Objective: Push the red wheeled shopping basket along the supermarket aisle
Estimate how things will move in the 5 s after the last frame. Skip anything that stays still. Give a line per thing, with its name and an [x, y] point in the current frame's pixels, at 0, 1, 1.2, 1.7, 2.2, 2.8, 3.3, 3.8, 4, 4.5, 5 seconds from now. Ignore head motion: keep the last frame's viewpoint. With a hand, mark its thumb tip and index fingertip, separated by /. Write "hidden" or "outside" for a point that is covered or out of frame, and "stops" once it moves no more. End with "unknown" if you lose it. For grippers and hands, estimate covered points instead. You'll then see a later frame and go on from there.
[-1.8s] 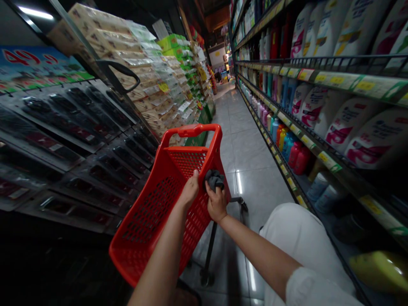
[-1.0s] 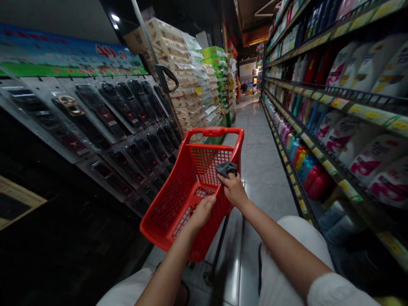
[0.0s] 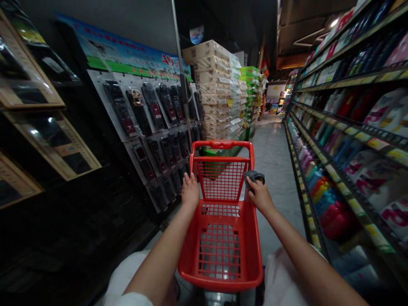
red wheeled shopping basket: [221, 217] [215, 223] [214, 222] [213, 217] [214, 218] [214, 217] [213, 219] [215, 220] [214, 221] [215, 227] [218, 221]
dark grey cleaning cloth: [255, 177] [229, 161] [229, 164] [231, 161] [231, 161] [229, 165] [195, 166] [230, 165] [215, 166] [201, 168] [249, 153]
left hand: [191, 186]/[192, 174] [176, 207]/[183, 190] [177, 204]/[183, 187] [185, 195]/[181, 182] [186, 196]/[181, 181] [187, 197]/[182, 182] [186, 197]/[182, 182] [185, 198]/[182, 183] [185, 199]/[183, 183] [185, 202]/[183, 186] [194, 192]/[189, 182]
right hand: [251, 191]/[245, 178] [231, 168]/[225, 158] [227, 173]/[226, 165] [235, 171]/[228, 152] [226, 167]/[231, 153] [231, 170]/[231, 159] [198, 171]/[196, 162] [234, 168]/[227, 163] [220, 168]/[215, 163] [208, 172]/[201, 165] [253, 157]/[245, 150]

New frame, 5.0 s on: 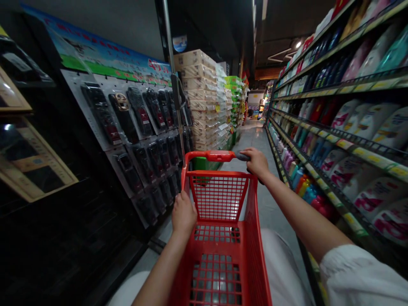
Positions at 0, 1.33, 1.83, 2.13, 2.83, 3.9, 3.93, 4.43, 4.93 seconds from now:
red wheeled shopping basket: [218, 229] [218, 220] stops
dark grey cleaning cloth: [243, 156] [248, 168] [244, 152] [223, 149] [218, 155] [249, 162] [249, 163] [249, 173] [239, 151]
left hand: [190, 201]/[184, 191] [198, 188]/[187, 177] [197, 189]/[187, 178] [196, 190]/[187, 179] [195, 190]/[186, 180] stops
right hand: [247, 160]/[239, 154] [252, 168]/[243, 166] [246, 156]/[242, 150] [225, 149]/[223, 150] [225, 163]/[216, 161] [251, 169]/[248, 168] [252, 172]/[248, 170] [256, 181]/[244, 175] [244, 154]/[240, 152]

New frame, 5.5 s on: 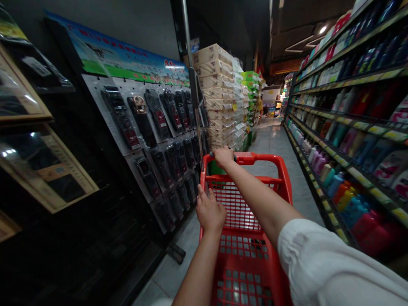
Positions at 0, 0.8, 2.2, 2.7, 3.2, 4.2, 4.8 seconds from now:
dark grey cleaning cloth: [214, 155] hidden [236, 175] [215, 174] [226, 175] [222, 176] [239, 175]
left hand: [217, 203]/[210, 189] [217, 203]/[211, 190] [215, 198]/[213, 190] [213, 200]/[208, 186] [213, 199]/[204, 185] stops

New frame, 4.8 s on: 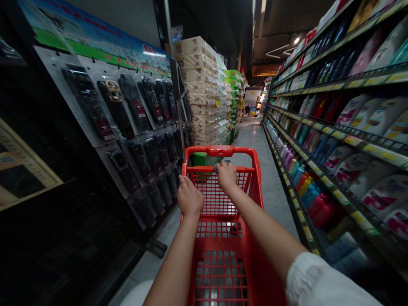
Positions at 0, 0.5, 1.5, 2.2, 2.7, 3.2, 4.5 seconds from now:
red wheeled shopping basket: [222, 226] [222, 222] [223, 218] stops
dark grey cleaning cloth: [219, 167] [228, 166] [227, 146] [237, 149] [255, 155] [241, 155] [194, 160]
right hand: [221, 168]/[218, 169] [232, 164]/[224, 161] [229, 148]/[228, 148] [246, 152]/[234, 147] [258, 163]/[253, 165] [249, 161]/[236, 157] [197, 163]/[188, 156]

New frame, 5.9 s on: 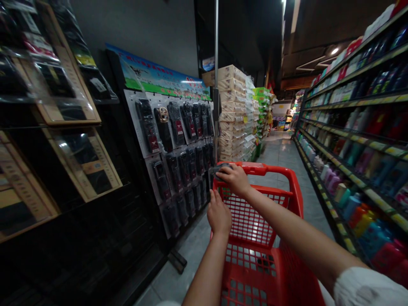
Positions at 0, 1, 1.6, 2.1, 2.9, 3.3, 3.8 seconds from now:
red wheeled shopping basket: [254, 242] [252, 236] [250, 233] [251, 236] [255, 245] [255, 247] [258, 254]
dark grey cleaning cloth: [216, 172] [216, 137] [215, 98] [215, 130] [216, 188] [218, 199] [223, 206]
left hand: [220, 203]/[216, 190] [219, 204]/[215, 191] [219, 205]/[216, 192] [220, 204]/[217, 190] [205, 196]/[210, 191] [200, 203]/[211, 198] [200, 206]/[211, 200]
right hand: [222, 178]/[216, 175] [221, 141]/[212, 133] [214, 115]/[211, 94] [217, 144]/[210, 129] [222, 198]/[212, 193] [224, 211]/[213, 201] [229, 219]/[216, 205]

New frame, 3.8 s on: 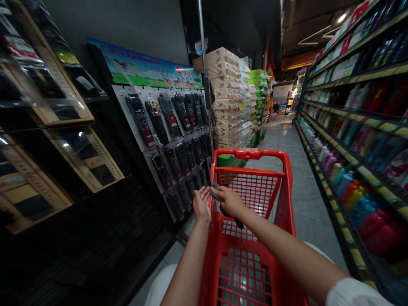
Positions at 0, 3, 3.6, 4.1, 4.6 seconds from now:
dark grey cleaning cloth: [216, 190] [217, 202] [216, 192] [218, 208] [222, 214]
left hand: [195, 191]/[205, 186] [209, 181]/[212, 182] [210, 180]/[214, 182] [213, 182]/[210, 177] [219, 186]/[209, 178]
right hand: [222, 201]/[210, 190] [214, 207]/[212, 195] [214, 199]/[211, 186] [217, 212]/[215, 200] [221, 214]/[220, 211]

